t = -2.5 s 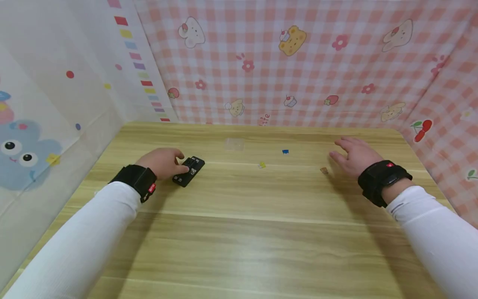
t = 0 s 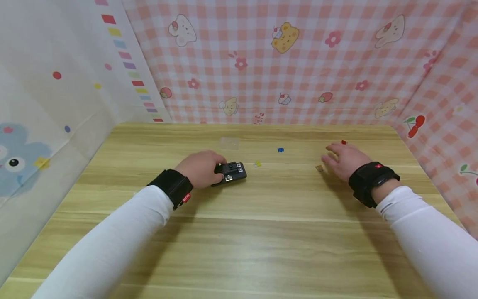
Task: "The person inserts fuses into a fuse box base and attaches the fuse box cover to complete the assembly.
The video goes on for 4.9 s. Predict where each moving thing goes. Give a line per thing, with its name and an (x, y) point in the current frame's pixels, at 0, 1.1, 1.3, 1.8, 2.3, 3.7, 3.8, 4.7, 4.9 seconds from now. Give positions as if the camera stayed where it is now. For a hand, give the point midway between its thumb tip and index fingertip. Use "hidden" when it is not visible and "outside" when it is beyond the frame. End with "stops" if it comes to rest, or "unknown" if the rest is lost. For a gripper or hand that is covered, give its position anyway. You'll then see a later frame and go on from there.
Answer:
black fuse box base: (229, 174) (256, 187) (256, 188) stops
red blade fuse: (344, 142) (344, 142) (344, 142) hidden hidden hidden hidden (262, 163) (255, 170)
left hand: (224, 170) (252, 184) (250, 184) (249, 185) (250, 186) (249, 187) (249, 187) (244, 191) (245, 191)
right hand: (319, 153) (337, 146) (341, 143) (335, 140) (335, 140) (332, 141) (327, 139) (260, 162) (253, 169)

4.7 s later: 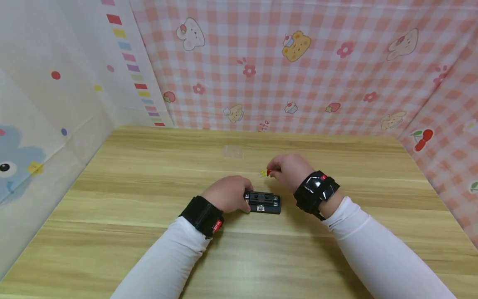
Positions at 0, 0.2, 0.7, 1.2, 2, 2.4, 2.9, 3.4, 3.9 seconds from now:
red blade fuse: (268, 173) (261, 179) (254, 189) hidden hidden hidden (256, 191) stops
right hand: (266, 171) (260, 179) (252, 188) (252, 190) (253, 192) (254, 193) (265, 183) (307, 172) (322, 173)

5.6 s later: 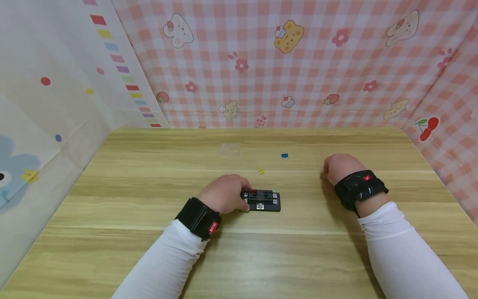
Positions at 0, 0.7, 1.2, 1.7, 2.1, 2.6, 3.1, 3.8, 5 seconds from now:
orange blade fuse: (323, 174) (292, 174) (267, 185) (252, 192) (251, 192) (252, 192) (252, 192) hidden hidden
right hand: (320, 174) (291, 175) (267, 184) (251, 191) (250, 191) (250, 191) (250, 194) stops

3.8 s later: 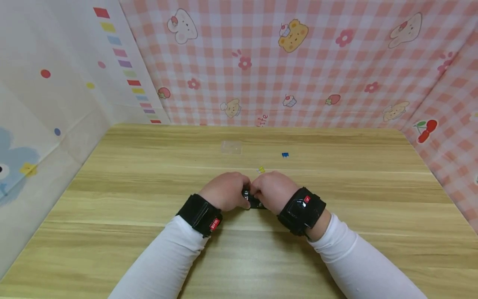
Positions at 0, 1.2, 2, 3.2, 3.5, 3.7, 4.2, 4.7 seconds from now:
right hand: (251, 195) (253, 195) (253, 195) (261, 164) (262, 157) (260, 156) (261, 154) (265, 153)

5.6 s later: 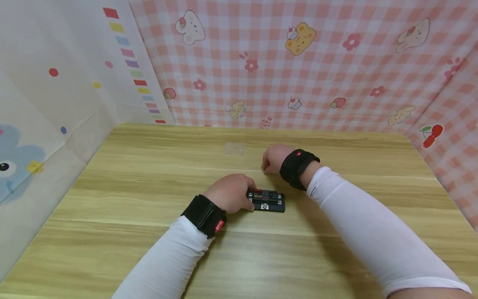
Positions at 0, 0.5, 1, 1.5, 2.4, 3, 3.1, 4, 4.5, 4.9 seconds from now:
yellow blade fuse: (264, 172) (265, 171) (263, 169) (264, 171) (266, 181) (265, 186) stops
right hand: (263, 171) (265, 169) (264, 168) (263, 169) (263, 179) (262, 185) stops

